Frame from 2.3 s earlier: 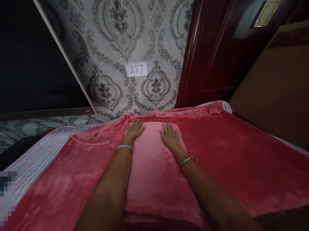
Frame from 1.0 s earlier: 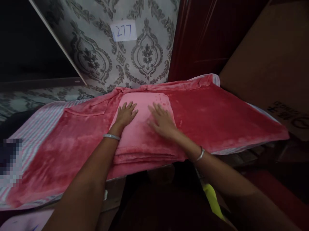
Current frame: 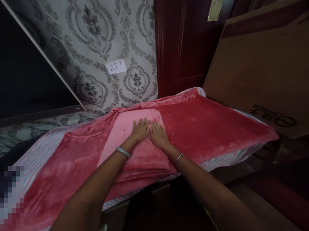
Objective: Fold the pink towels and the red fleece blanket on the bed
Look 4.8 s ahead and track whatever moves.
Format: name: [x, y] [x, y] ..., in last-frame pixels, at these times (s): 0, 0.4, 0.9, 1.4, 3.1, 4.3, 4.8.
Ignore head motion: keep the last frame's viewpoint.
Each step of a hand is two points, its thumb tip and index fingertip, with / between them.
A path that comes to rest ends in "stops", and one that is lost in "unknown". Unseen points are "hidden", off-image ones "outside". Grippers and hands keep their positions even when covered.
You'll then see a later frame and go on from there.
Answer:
left hand: [149, 128]/[149, 120] [150, 130]/[150, 122] [146, 117]/[147, 114] [146, 119]/[146, 114] [126, 118]/[123, 116] [127, 148]/[126, 138] [100, 169]/[98, 163]
right hand: [153, 129]/[152, 121] [152, 132]/[152, 124] [150, 110]/[153, 103] [148, 114]/[152, 108] unknown

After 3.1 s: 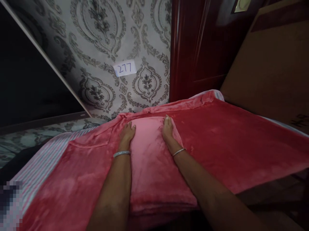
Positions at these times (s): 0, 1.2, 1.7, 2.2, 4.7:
folded pink towel: [152, 159] [152, 159] [152, 159] [149, 159] [163, 162]
left hand: [134, 125]/[130, 122] [138, 165]/[136, 151] [107, 194]/[104, 184] [142, 195]/[138, 181] unknown

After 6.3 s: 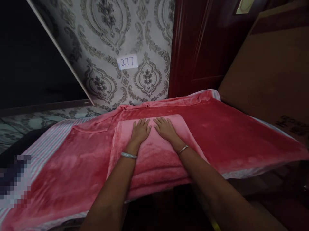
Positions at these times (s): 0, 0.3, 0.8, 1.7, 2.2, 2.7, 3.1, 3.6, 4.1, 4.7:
left hand: [150, 127]/[149, 120] [146, 126]/[144, 120] [129, 126]/[126, 123] [164, 167]/[163, 148] [165, 172]/[164, 155] [161, 172]/[162, 157] [149, 176]/[147, 159] [149, 178]/[147, 161] [142, 177]/[141, 160] [141, 177]/[135, 161]
right hand: [155, 126]/[154, 120] [158, 125]/[158, 119] [170, 120]/[169, 117] [154, 133]/[150, 125] [148, 126]/[146, 120] [147, 126]/[145, 119] [132, 145]/[126, 138] [129, 129]/[129, 124] [124, 137]/[121, 130] [115, 134]/[114, 132]

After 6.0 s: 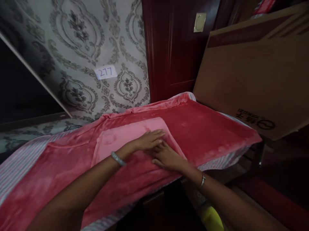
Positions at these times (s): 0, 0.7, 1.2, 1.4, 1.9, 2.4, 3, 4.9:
folded pink towel: [135, 154] [135, 154] [135, 154] [135, 154] [135, 154] [135, 154] [135, 154] [142, 156]
left hand: [162, 143]/[167, 136] [159, 123]/[159, 119] [157, 123]/[157, 118] [153, 129]/[154, 124] [145, 147]/[147, 136] [132, 164]/[133, 148] [124, 170]/[125, 157] unknown
right hand: [150, 162]/[144, 153] [150, 164]/[143, 150] [152, 163]/[144, 150] [152, 162]/[144, 151] [153, 162]/[145, 151] [163, 151]/[158, 139] [170, 150]/[168, 139] [172, 138]/[170, 136]

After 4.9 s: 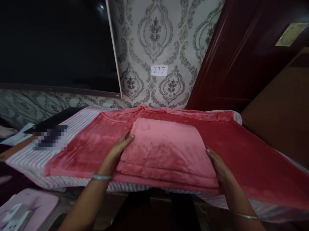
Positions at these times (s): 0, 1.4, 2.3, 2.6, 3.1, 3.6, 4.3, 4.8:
folded pink towel: [167, 151] [169, 147] [168, 148] [167, 149] [160, 147] [161, 144] [163, 147] [173, 137]
right hand: [206, 148]/[201, 145] [204, 144]/[201, 141] [206, 145]/[201, 140] [206, 145]/[202, 139] [208, 144]/[202, 136] [207, 145]/[203, 134] [204, 145]/[201, 133] [213, 120]/[210, 110]

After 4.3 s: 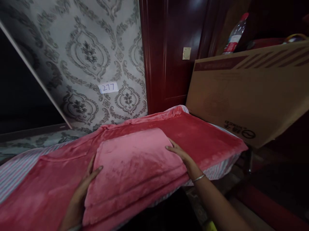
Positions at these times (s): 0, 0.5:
folded pink towel: [135, 167] [139, 152]
left hand: [103, 163]/[100, 153] [104, 159]/[92, 144]
right hand: [167, 148]/[163, 136] [166, 124]/[162, 115]

